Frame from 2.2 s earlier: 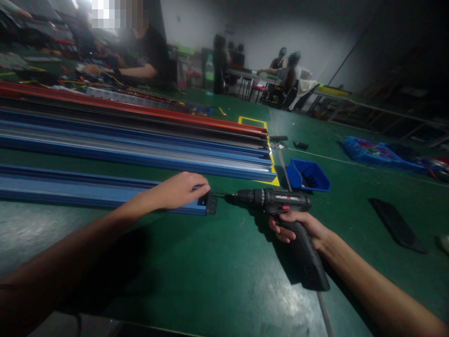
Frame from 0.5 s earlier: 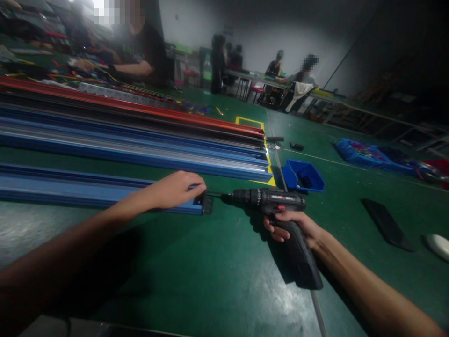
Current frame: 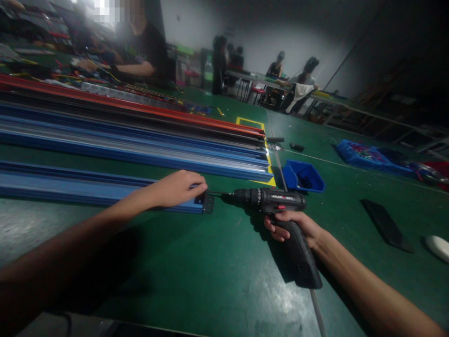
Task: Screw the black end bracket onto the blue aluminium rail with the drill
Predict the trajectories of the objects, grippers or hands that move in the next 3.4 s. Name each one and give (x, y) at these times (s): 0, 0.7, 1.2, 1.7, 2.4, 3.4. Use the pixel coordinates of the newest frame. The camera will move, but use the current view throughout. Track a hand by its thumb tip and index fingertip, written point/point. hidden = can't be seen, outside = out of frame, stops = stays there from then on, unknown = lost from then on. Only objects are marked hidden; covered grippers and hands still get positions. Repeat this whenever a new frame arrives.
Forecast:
blue rail with black end bracket: (99, 189) (98, 188) (97, 188) (97, 188) (95, 187) (86, 187)

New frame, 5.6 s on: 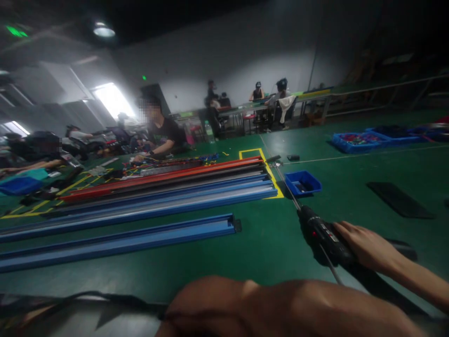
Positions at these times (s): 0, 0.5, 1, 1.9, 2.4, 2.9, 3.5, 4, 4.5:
blue rail with black end bracket: (123, 243) (139, 242) (143, 243) (161, 244) stops
blue rail with silver inner strip: (151, 210) (151, 210) (151, 210) (151, 210) (151, 210) (160, 211) (160, 216) (164, 219) (163, 224)
right hand: (350, 244)/(331, 237) (355, 249)/(329, 238) (358, 254)/(333, 235) (321, 231)/(309, 211) (275, 197)/(267, 185) (277, 204)/(268, 191) (275, 209)/(268, 193) (281, 213)/(271, 199) (284, 222)/(273, 205)

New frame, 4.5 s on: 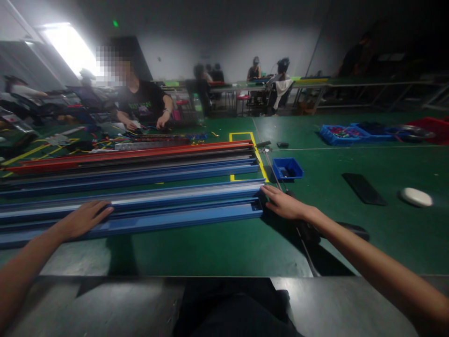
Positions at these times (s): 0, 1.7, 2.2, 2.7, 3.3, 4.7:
blue rail with black end bracket: (140, 222) (137, 225) (144, 231) (148, 202) (154, 183) (170, 179)
right hand: (267, 203)/(259, 187) (261, 206)/(264, 211) (270, 213)/(273, 219) (273, 187)/(275, 193) (266, 169)/(268, 175) (257, 173)/(259, 175)

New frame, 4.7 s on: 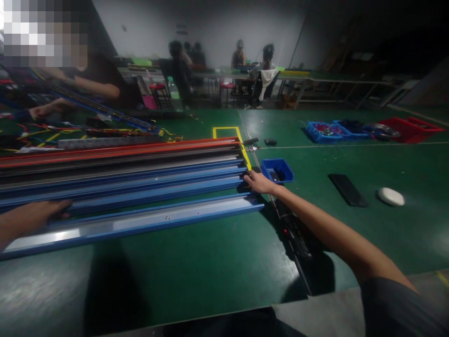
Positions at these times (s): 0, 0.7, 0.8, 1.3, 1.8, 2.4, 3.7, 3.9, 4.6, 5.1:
blue rail with black end bracket: (133, 195) (126, 200) stops
blue rail with silver inner strip: (137, 224) (142, 222) (141, 223) (125, 233) (122, 235) (121, 235) (110, 237) stops
right hand: (244, 176)/(246, 178) (242, 210)/(246, 192) (242, 211)/(246, 194) (221, 225)/(229, 206) (234, 208)/(233, 191) (276, 175)/(269, 173) (276, 177)/(272, 180) (278, 177)/(275, 181) (279, 177)/(276, 181) (275, 179)/(274, 182)

